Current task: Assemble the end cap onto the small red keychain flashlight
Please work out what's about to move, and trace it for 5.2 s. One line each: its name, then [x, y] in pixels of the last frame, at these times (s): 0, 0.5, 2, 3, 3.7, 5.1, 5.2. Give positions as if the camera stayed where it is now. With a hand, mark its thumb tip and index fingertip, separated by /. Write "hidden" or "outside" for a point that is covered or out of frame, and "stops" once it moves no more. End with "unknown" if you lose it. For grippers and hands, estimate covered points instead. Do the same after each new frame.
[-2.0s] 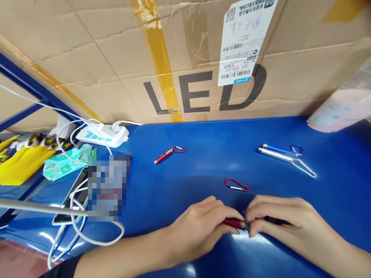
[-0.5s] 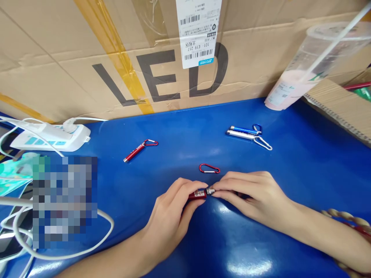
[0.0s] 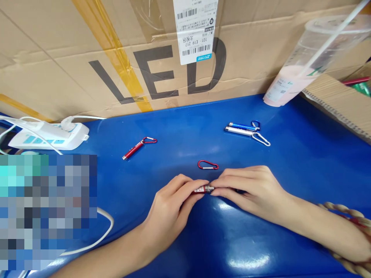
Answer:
small red keychain flashlight: [199, 189] [202, 196] [207, 208] [202, 205] [202, 203] stops
silver end cap with key ring: [210, 188] [211, 195] [214, 208] [212, 204] stops
left hand: [199, 192]/[210, 183] [201, 196]/[211, 187] [207, 207]/[206, 221] [204, 206]/[215, 201] [203, 203]/[212, 201] [208, 201]/[210, 208] [208, 201]/[211, 207]
right hand: [213, 190]/[210, 190] [211, 196]/[213, 195] [208, 207]/[217, 210] [204, 200]/[216, 206] [203, 200]/[218, 207] [213, 195]/[214, 205] [212, 194]/[214, 204]

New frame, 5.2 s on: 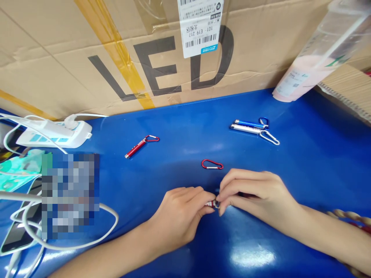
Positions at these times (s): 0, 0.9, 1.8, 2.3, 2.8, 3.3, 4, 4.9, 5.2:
small red keychain flashlight: [209, 204] [213, 212] [208, 205] [210, 208] [212, 206] [212, 203] [207, 202] [204, 194] [206, 198]
silver end cap with key ring: [217, 204] [216, 214] [217, 208] [218, 209] [217, 204] [219, 202] [217, 201] [211, 194] [214, 198]
left hand: [213, 203]/[216, 209] [214, 214]/[217, 211] [212, 206]/[217, 209] [213, 206]/[214, 212] [212, 204]/[212, 208] [212, 206]/[217, 201] [209, 203]/[215, 201] [210, 197]/[212, 192] [212, 203]/[213, 195]
right hand: [218, 197]/[219, 206] [216, 210]/[223, 215] [219, 204]/[222, 210] [227, 196]/[228, 208] [220, 198]/[226, 215] [219, 201]/[226, 218] [217, 204]/[226, 206] [217, 192]/[210, 194] [212, 199]/[218, 200]

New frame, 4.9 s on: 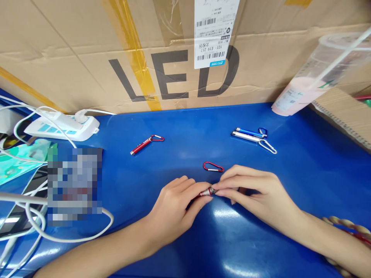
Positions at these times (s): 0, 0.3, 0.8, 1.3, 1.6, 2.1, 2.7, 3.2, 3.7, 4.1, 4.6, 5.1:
small red keychain flashlight: [205, 192] [207, 196] [209, 199] [209, 200] [211, 200] [209, 197] [204, 192] [203, 192] [208, 200] [212, 204] [212, 201] [205, 194]
silver end cap with key ring: [213, 191] [216, 195] [219, 201] [217, 202] [217, 201] [216, 197] [214, 191] [213, 192] [217, 199] [217, 204] [216, 199] [213, 194]
left hand: [211, 195]/[213, 192] [213, 199]/[213, 194] [211, 199]/[217, 199] [208, 198]/[216, 202] [208, 199]/[220, 199] [208, 197]/[222, 190] [204, 192]/[216, 189] [204, 193]/[215, 193] [204, 197]/[208, 208] [207, 199]/[210, 213] [206, 198]/[211, 207] [206, 195]/[216, 194]
right hand: [219, 190]/[212, 191] [214, 195]/[219, 198] [216, 205]/[223, 202] [221, 194]/[218, 207] [219, 196]/[224, 213] [217, 195]/[215, 204] [217, 193]/[217, 193] [230, 189]/[219, 193] [229, 188]/[221, 197] [219, 192]/[220, 205] [215, 198]/[219, 205] [212, 193]/[218, 196]

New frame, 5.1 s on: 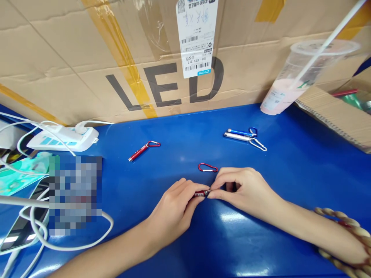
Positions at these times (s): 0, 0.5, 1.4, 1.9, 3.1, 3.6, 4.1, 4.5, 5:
left hand: [201, 195]/[210, 192] [200, 192]/[209, 190] [203, 199]/[211, 199] [202, 194]/[210, 192] [202, 196]/[209, 200] [202, 196]/[208, 196] [204, 194]/[208, 192] [200, 192]/[207, 196] [201, 196]/[212, 195]
right hand: [207, 192]/[212, 195] [210, 192]/[209, 191] [208, 196]/[214, 198] [213, 189]/[211, 192] [213, 192]/[211, 201] [216, 190]/[213, 199] [214, 187]/[211, 194] [213, 190]/[213, 196] [211, 193]/[215, 207]

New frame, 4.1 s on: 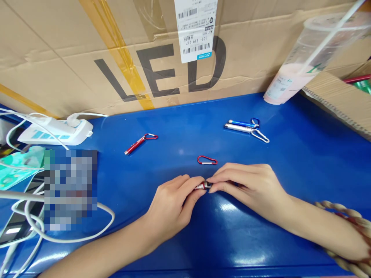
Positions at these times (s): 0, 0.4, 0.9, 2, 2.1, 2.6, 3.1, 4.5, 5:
left hand: [202, 187]/[207, 186] [199, 185]/[205, 189] [199, 189]/[210, 188] [202, 188]/[211, 179] [200, 187]/[210, 179] [199, 188]/[208, 181] stops
right hand: [213, 180]/[210, 187] [212, 183]/[211, 189] [210, 187]/[214, 199] [206, 184]/[210, 189] [206, 185]/[209, 187] [207, 183]/[207, 188] [209, 182]/[208, 188] [213, 186]/[210, 192] [204, 190]/[203, 189]

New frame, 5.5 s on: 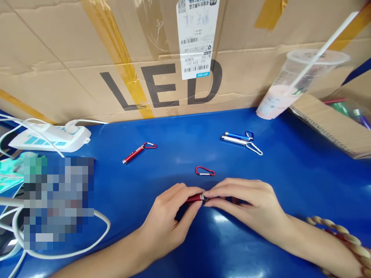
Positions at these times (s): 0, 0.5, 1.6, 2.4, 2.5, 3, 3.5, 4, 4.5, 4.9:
small red keychain flashlight: [195, 198] [194, 196] [196, 204] [196, 204] [196, 205] [196, 206] [196, 206] [196, 206] [196, 202] [196, 203]
silver end cap with key ring: [205, 198] [203, 195] [204, 204] [204, 205] [203, 205] [203, 207] [202, 207] [202, 207] [205, 202] [206, 203]
left hand: [199, 201]/[206, 196] [198, 198]/[204, 193] [204, 205]/[207, 204] [204, 204]/[205, 208] [204, 204]/[205, 208] [204, 206]/[204, 211] [204, 206]/[204, 208] [203, 207]/[204, 208] [198, 205]/[207, 199] [199, 204]/[208, 201]
right hand: [208, 200]/[203, 199] [210, 195]/[203, 194] [209, 196]/[207, 208] [207, 199]/[207, 211] [207, 199]/[206, 211] [207, 202]/[207, 213] [204, 203]/[207, 213] [206, 202]/[208, 212] [205, 200]/[208, 204] [206, 203]/[208, 205]

